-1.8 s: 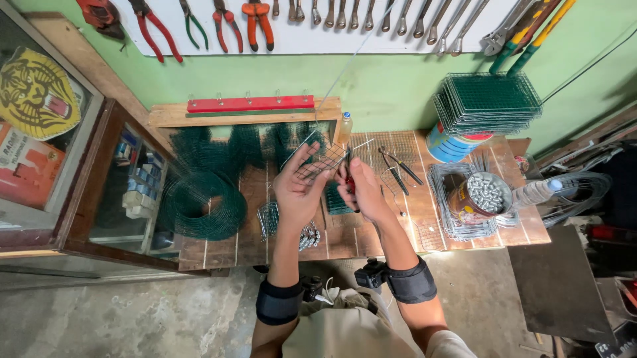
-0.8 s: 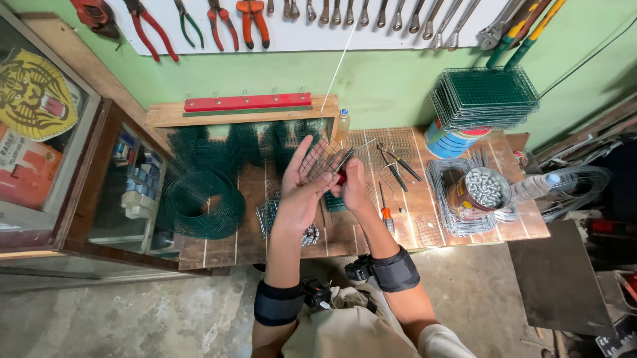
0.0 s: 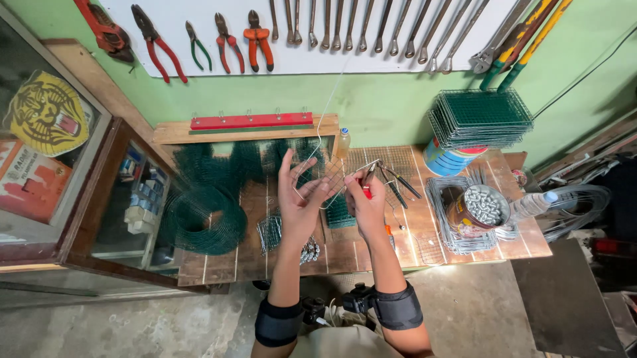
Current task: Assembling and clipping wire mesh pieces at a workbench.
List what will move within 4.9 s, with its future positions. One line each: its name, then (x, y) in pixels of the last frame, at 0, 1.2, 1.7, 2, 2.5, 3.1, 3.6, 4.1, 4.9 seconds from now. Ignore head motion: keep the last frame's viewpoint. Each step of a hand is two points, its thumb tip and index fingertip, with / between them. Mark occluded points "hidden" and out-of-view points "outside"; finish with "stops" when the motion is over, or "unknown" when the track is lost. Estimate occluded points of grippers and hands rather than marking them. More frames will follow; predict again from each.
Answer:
wire mesh piece with bent wire frame: (330, 181) (346, 188) (338, 168) (337, 171) (335, 169) (336, 172) (334, 168) (338, 173) (341, 172)
red-handled pliers: (367, 184) (382, 182) (369, 184) (374, 184) (374, 183) (369, 187) (373, 184) (371, 191) (375, 193)
left hand: (324, 186)/(291, 153) (330, 185)/(316, 160) (321, 181)/(316, 167) (331, 192)/(327, 178) (329, 190)/(326, 180) (332, 193)/(330, 185) stops
right hand: (349, 178)/(352, 182) (365, 176)/(365, 182) (353, 177)/(351, 185) (361, 173)/(362, 182) (361, 171)/(361, 179) (372, 170)/(358, 180) (358, 176)/(356, 164) (356, 184)/(358, 164) (356, 190)/(362, 165)

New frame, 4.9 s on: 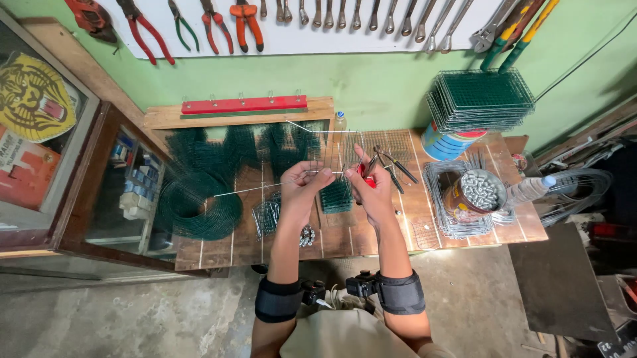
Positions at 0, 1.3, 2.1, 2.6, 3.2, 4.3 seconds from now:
wire mesh piece with bent wire frame: (332, 154) (344, 165) (353, 155) (373, 147) (382, 135) (391, 141)
red-handled pliers: (367, 176) (380, 170) (390, 170) (412, 169) (419, 171) (426, 175)
left hand: (327, 171)/(323, 165) (335, 182)/(335, 174) (345, 172)/(342, 167) (370, 165)/(366, 162) (378, 156)/(372, 153) (392, 163)/(384, 156)
right hand: (347, 173)/(354, 147) (375, 157)/(373, 152) (381, 164)/(378, 153) (393, 168)/(401, 144) (398, 166)/(402, 152) (405, 170)/(411, 145)

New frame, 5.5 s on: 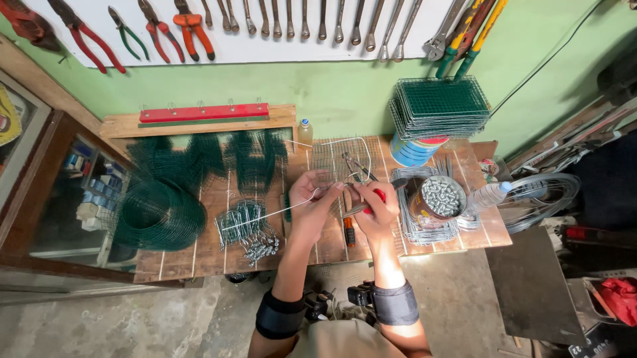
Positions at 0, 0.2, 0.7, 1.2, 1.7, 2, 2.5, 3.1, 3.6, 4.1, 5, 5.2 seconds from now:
red-handled pliers: (369, 203) (370, 204) (368, 193) (362, 186) (366, 185) (365, 187) (371, 185) (364, 185) (364, 186) (370, 182) (361, 187) (357, 190)
left hand: (340, 186)/(331, 173) (340, 188)/(331, 175) (332, 184)/(324, 171) (334, 183)/(326, 175) (339, 181)/(329, 173) (334, 181)/(326, 173) (329, 177)/(323, 166) (334, 176)/(328, 168) (334, 179)/(328, 172) (329, 174)/(333, 172) stops
right hand: (353, 194)/(359, 185) (355, 201)/(356, 188) (349, 185)/(357, 185) (347, 182)/(346, 183) (351, 181)/(355, 182) (349, 182)/(351, 181) (354, 180)/(352, 177) (347, 179)/(348, 178) (349, 179)/(349, 178) (365, 183)/(356, 168) (349, 189)/(347, 174) (348, 191)/(345, 173)

